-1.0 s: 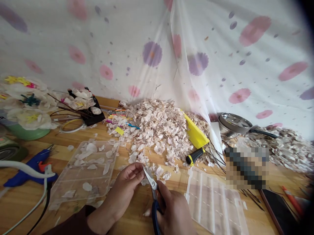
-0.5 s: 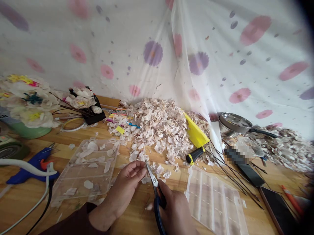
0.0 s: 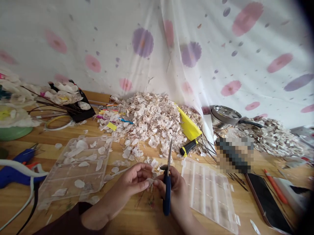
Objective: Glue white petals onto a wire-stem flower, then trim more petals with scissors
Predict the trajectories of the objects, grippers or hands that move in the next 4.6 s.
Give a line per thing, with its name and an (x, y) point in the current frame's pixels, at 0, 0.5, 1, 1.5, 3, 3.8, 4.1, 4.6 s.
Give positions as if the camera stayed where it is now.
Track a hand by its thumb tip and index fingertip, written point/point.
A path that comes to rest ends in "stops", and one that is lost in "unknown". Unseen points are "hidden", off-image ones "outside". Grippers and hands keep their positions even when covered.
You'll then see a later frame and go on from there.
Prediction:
blue-handled scissors: (168, 179) (168, 178) (161, 187) (152, 191) (150, 191) (165, 179) (166, 180) (167, 182)
small white petal: (151, 181) (149, 181) (141, 174) (136, 164) (134, 160) (149, 176) (150, 176) (150, 180)
left hand: (151, 181)/(153, 170) (150, 174)/(149, 164) (143, 166)/(140, 153) (139, 163)/(138, 147) (136, 161)/(135, 146) (146, 172)/(147, 161) (147, 172)/(150, 163) (152, 179)/(152, 168)
right hand: (153, 180)/(159, 171) (152, 180)/(160, 171) (149, 193)/(153, 185) (140, 208)/(146, 196) (141, 202)/(143, 197) (151, 181)/(158, 172) (153, 180)/(159, 173) (151, 184)/(158, 174)

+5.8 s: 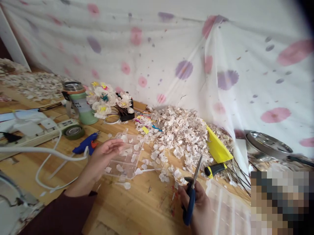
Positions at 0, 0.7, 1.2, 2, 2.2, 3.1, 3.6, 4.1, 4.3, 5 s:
blue-handled scissors: (191, 190) (191, 199) (181, 203) (202, 196) (204, 196) (200, 194) (197, 191) (178, 195) (174, 196) (174, 194)
large papery white petal: hidden hidden hidden hidden hidden (174, 161) (182, 179) (163, 155) (163, 153) (168, 157)
left hand: (125, 145)/(122, 141) (166, 205)/(165, 207) unknown
right hand: (179, 185)/(183, 181) (174, 200)/(181, 187) (176, 217)/(170, 202) (192, 187)/(190, 186) (194, 186)/(192, 185) (188, 187)/(191, 183) (183, 185)/(190, 181) (166, 210)/(170, 193) (165, 210)/(167, 192) (165, 209)/(162, 192)

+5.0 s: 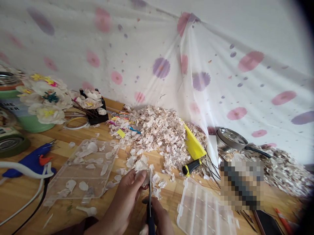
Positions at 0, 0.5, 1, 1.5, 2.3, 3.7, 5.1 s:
blue-handled scissors: (150, 204) (151, 203) (157, 203) (178, 195) (182, 195) (176, 196) (174, 195)
large papery white petal: (142, 166) (142, 164) (140, 167) (157, 211) (159, 205) (159, 193) (157, 203)
left hand: (148, 170)/(144, 180) (149, 168)/(145, 177) (147, 173)/(142, 178) (162, 214)/(162, 216) (164, 200)/(158, 213) (158, 196)/(156, 203) (158, 193)/(158, 200)
right hand: (138, 227)/(138, 204) (138, 224)/(139, 208) (150, 218)/(146, 208) (164, 195)/(170, 186) (168, 191)/(175, 183) (160, 197)/(168, 185) (159, 198)/(164, 188)

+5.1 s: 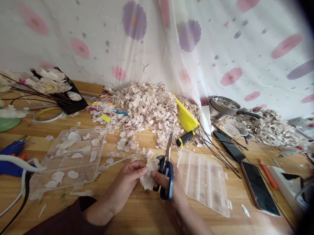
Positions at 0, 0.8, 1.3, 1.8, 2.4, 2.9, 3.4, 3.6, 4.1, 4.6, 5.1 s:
blue-handled scissors: (166, 166) (172, 164) (172, 164) (171, 162) (172, 163) (173, 162) (156, 172) (149, 174) (147, 177) stops
large papery white petal: (149, 176) (154, 167) (151, 167) (150, 166) (152, 167) (152, 166) (129, 145) (130, 143) (132, 143) (131, 148) (130, 148)
left hand: (149, 167)/(150, 173) (157, 178)/(156, 177) (156, 176)/(154, 175) (155, 174)/(154, 170) (156, 175)/(156, 175) (153, 171)/(154, 171) (136, 152)/(132, 152) (133, 150)/(132, 148) (136, 151)/(132, 148) (137, 155)/(133, 154) (136, 154)/(132, 154)
right hand: (151, 171)/(156, 161) (156, 167)/(163, 159) (157, 166)/(164, 157) (156, 165)/(163, 156) (159, 162)/(163, 157) (160, 161)/(166, 157) (143, 187)/(147, 168) (135, 192)/(144, 166) (132, 196)/(139, 169) (131, 199)/(134, 174) (130, 198)/(134, 177)

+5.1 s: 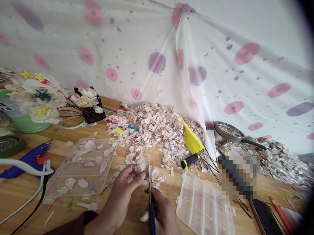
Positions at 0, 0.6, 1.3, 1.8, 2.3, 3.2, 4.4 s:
left hand: (148, 171)/(143, 170) (146, 170)/(143, 169) (141, 170)/(139, 168) (140, 171)/(138, 167) (147, 172)/(142, 169) (148, 175)/(145, 171) (146, 173)/(141, 174)
right hand: (138, 217)/(139, 195) (139, 213)/(143, 202) (141, 212)/(146, 200) (139, 214)/(147, 199) (142, 221)/(142, 196) (146, 223)/(147, 191) (145, 210)/(144, 201)

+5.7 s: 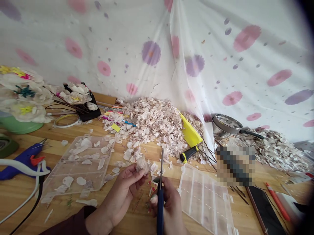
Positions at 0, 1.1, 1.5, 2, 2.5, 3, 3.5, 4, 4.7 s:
blue-handled scissors: (160, 189) (164, 185) (154, 190) (148, 193) (148, 193) (147, 194) (147, 193) (149, 189) (167, 183)
large papery white petal: (142, 164) (146, 170) (139, 164) (136, 163) (137, 162) (137, 162) (135, 162) (136, 161) (150, 174)
left hand: (148, 170)/(144, 169) (148, 170)/(144, 168) (141, 167)/(135, 156) (141, 167)/(135, 152) (141, 166)/(135, 152) (140, 165)/(135, 152) (140, 165)/(135, 153) (141, 163)/(136, 153) (151, 176)/(149, 164)
right hand: (151, 194)/(151, 185) (153, 190)/(156, 183) (140, 206)/(148, 190) (139, 203)/(147, 183) (137, 205)/(145, 181) (136, 206)/(144, 184) (137, 201)/(144, 183) (142, 197)/(144, 184) (155, 181)/(160, 176)

